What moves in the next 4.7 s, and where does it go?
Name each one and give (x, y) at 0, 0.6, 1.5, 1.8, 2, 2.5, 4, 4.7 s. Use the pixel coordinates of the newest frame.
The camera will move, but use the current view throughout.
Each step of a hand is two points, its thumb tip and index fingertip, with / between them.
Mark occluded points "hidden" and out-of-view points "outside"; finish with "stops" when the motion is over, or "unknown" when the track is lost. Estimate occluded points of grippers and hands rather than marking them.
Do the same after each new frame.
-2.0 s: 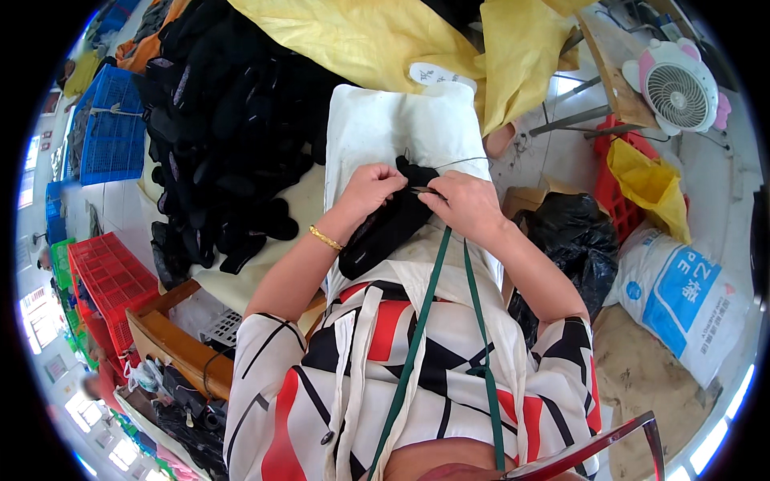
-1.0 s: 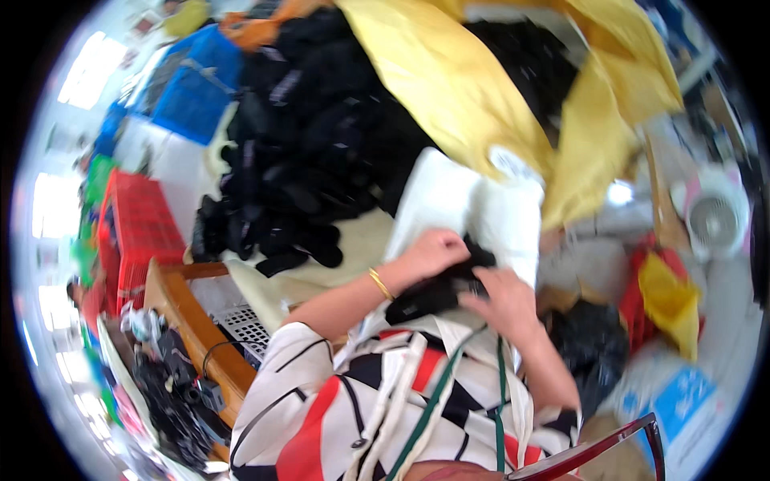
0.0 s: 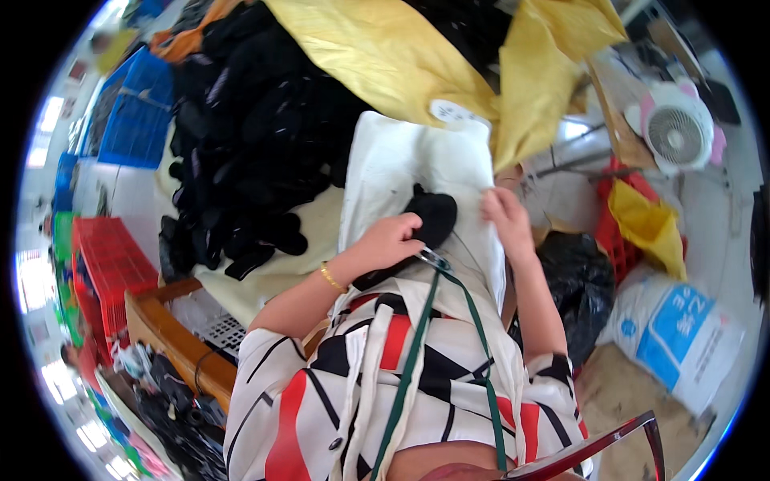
black cloth shoe: (415, 231) (391, 201) hidden hidden hidden hidden hidden hidden
needle with black thread: hidden hidden (455, 118) (459, 170) (462, 177) (410, 161) hidden (419, 173)
small black bow: hidden hidden (418, 187) (417, 179) (416, 175) (393, 156) (419, 175) (406, 164)
left hand: (421, 248)/(414, 235) (407, 212)/(397, 217) (384, 204)/(383, 203) (416, 189)/(413, 185) (412, 183)/(407, 180) (379, 165)/(374, 160) (409, 191)/(407, 192) (403, 179)/(404, 162)
right hand: (488, 196)/(484, 196) (432, 195)/(442, 209) (463, 117)/(454, 124) (465, 170)/(458, 178) (464, 178)/(457, 187) (409, 166)/(408, 167) (424, 175)/(427, 187) (435, 175)/(428, 173)

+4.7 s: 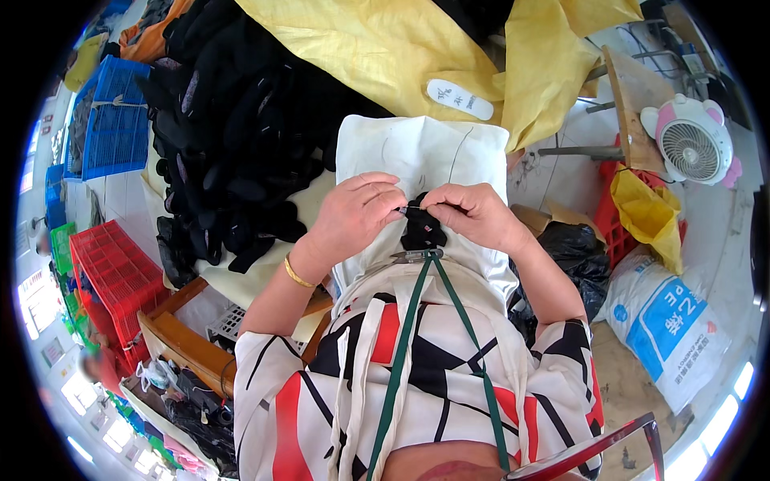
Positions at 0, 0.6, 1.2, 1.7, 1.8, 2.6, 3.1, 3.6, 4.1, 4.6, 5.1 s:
needle with black thread: (416, 208) (411, 215) (418, 225) (416, 228) (415, 228) (408, 213) (398, 230) (440, 185) (414, 187) hidden hidden
small black bow: (403, 209) (400, 217) (409, 230) (410, 231) (409, 231) (396, 217) (401, 206) (387, 202) (398, 190) (435, 170) (410, 178)
left hand: (400, 216)/(400, 202) (397, 224)/(398, 210) (406, 232)/(409, 219) (406, 236)/(409, 224) (407, 236)/(409, 225) (402, 225)/(398, 215) (393, 212)/(396, 202) (398, 204)/(397, 202) (396, 197)/(399, 194) (267, 119)/(263, 116) (273, 116)/(273, 128)
right hand: (433, 210)/(426, 206) (428, 217)/(420, 215) (426, 229)/(421, 232) (426, 231)/(420, 232) (422, 230)/(421, 235) (417, 211)/(419, 201) (406, 231)/(407, 235) (450, 192)/(449, 180) (422, 194)/(422, 190) (451, 169)/(450, 172) (431, 179)/(429, 181)

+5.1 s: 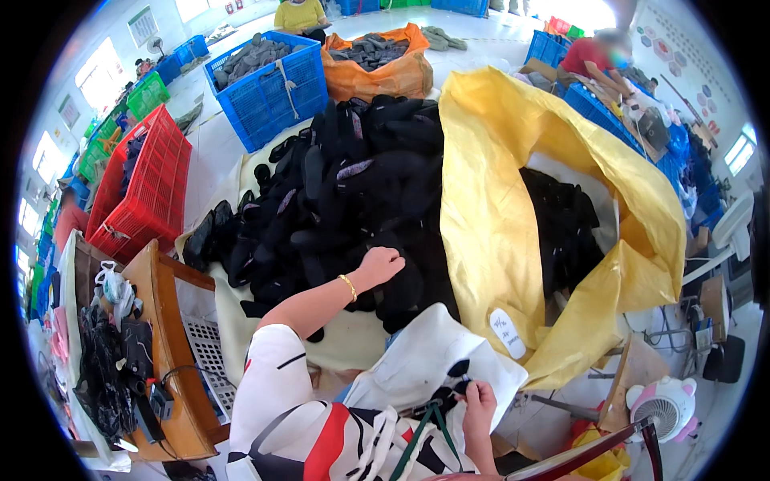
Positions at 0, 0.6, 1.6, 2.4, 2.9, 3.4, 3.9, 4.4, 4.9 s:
needle with black thread: hidden (487, 387) (482, 403) (444, 384) (436, 382) (436, 384) (437, 385) (436, 383) (439, 376)
small black bow: (460, 376) (446, 387) hidden hidden hidden hidden hidden hidden (419, 381)
black cloth shoe: (403, 286) (451, 369) (420, 376) (422, 373) (422, 373) (422, 375) (421, 375) (423, 373) (415, 377)
left hand: (402, 260)/(393, 266) (447, 368)/(440, 374) (432, 365)/(426, 374) (435, 374)/(436, 369) (435, 375)/(436, 369) (434, 377)/(434, 371) (433, 377)/(434, 372) (433, 374)/(431, 373) (435, 385)/(435, 386)
right hand: (471, 384)/(468, 385) (455, 397)/(455, 395) (479, 398)/(473, 400) (443, 395)/(441, 392) (438, 392)/(436, 389) (439, 393)/(435, 392) (439, 391)/(439, 390) (436, 391)/(438, 387) (446, 384)/(450, 380)

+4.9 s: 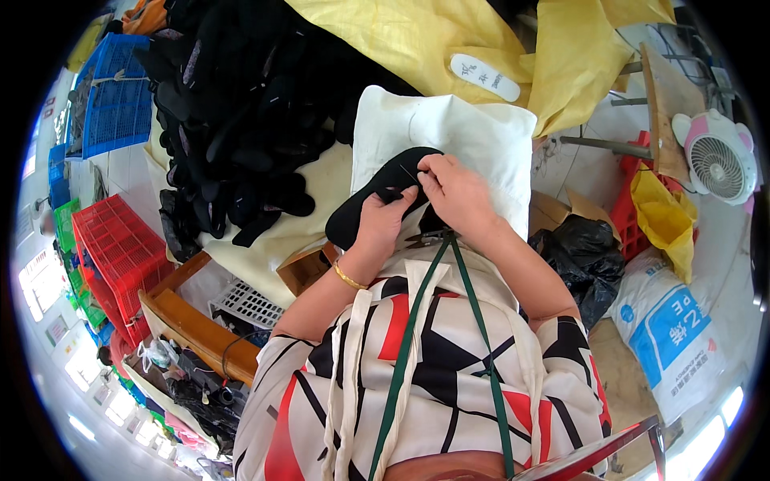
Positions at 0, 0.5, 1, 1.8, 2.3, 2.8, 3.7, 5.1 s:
needle with black thread: (409, 173) (475, 198) (506, 195) (442, 215) (439, 214) (439, 214) (452, 223) (430, 236)
small black bow: (392, 194) (407, 193) (421, 192) (429, 215) (429, 215) (431, 216) (451, 218) (418, 234)
black cloth shoe: (383, 192) (438, 154) (459, 188) (452, 181) (449, 180) (450, 179) (437, 183) (437, 183)
left hand: (414, 187)/(417, 187) (438, 202)/(427, 190) (442, 197)/(432, 206) (423, 204)/(428, 210) (424, 205)/(429, 209) (426, 208)/(430, 209) (446, 223)/(445, 216) (429, 240)/(429, 229)
right hand: (425, 178)/(427, 169) (490, 182)/(481, 191) (543, 182)/(540, 195) (454, 224)/(449, 221) (453, 224)/(448, 220) (453, 224)/(449, 221) (453, 225)/(450, 221) (437, 237)/(443, 235)

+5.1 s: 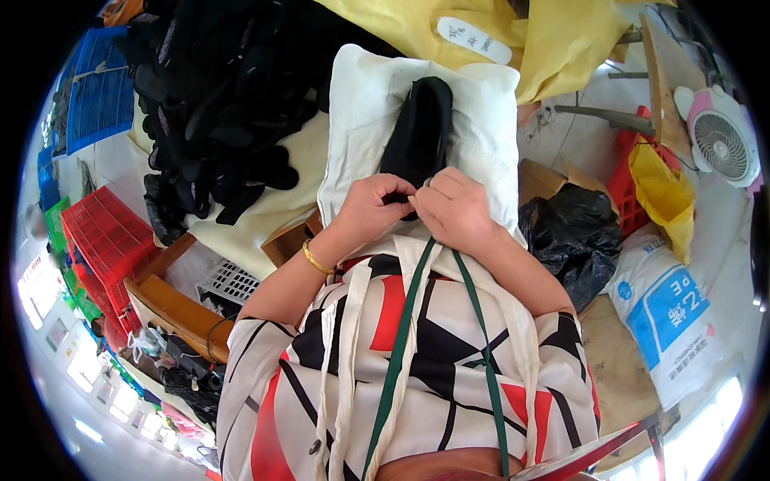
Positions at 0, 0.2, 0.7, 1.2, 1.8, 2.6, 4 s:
needle with black thread: (411, 198) (430, 196) (544, 184) (464, 178) (419, 194) (419, 193) (440, 143)
small black bow: (399, 198) (403, 205) (407, 214) (406, 211) (412, 202) (413, 201) (401, 208)
left hand: (412, 205)/(411, 193) (408, 212)/(410, 200) (394, 217)/(410, 205) (396, 210)/(411, 200) stops
right hand: (419, 199)/(426, 197) (445, 185)/(445, 194) (559, 171)/(553, 175) (476, 177)/(470, 176) (438, 199)/(432, 193) (432, 199)/(428, 191) (450, 132)/(445, 144)

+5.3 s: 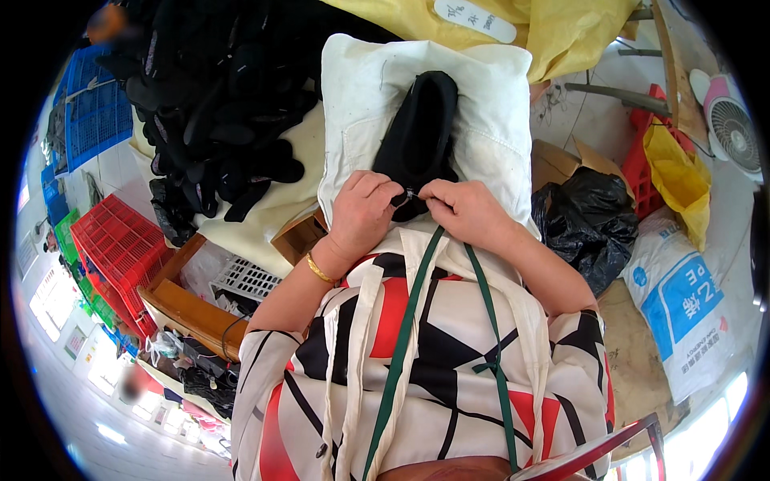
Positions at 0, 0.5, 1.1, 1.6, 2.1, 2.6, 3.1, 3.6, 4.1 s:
needle with black thread: (416, 195) (411, 192) (410, 188) (394, 183) (420, 128) (471, 124) (512, 120) (527, 117) (393, 114)
small black bow: (408, 195) (407, 194) (404, 193) (404, 194) (403, 195) (402, 187) (341, 187) (361, 112) (360, 111)
black cloth shoe: (419, 142) (419, 142) (418, 141) (419, 134) (409, 149) (418, 142) (395, 133) (369, 154) (369, 146)
left hand: (388, 201)/(398, 190) (387, 205)/(400, 194) (392, 204)/(398, 192) (390, 205)/(406, 196) (390, 202)/(402, 188) (402, 192)/(398, 178) (362, 185)/(345, 173) (347, 80)/(335, 73) (361, 122)/(344, 122)
right hand: (434, 203)/(426, 196) (421, 199)/(423, 194) (416, 192)/(420, 187) (400, 176)/(407, 176) (425, 102)/(420, 123) (512, 62)/(492, 84) (545, 68)/(524, 83) (544, 85)/(538, 88) (376, 107)/(378, 91)

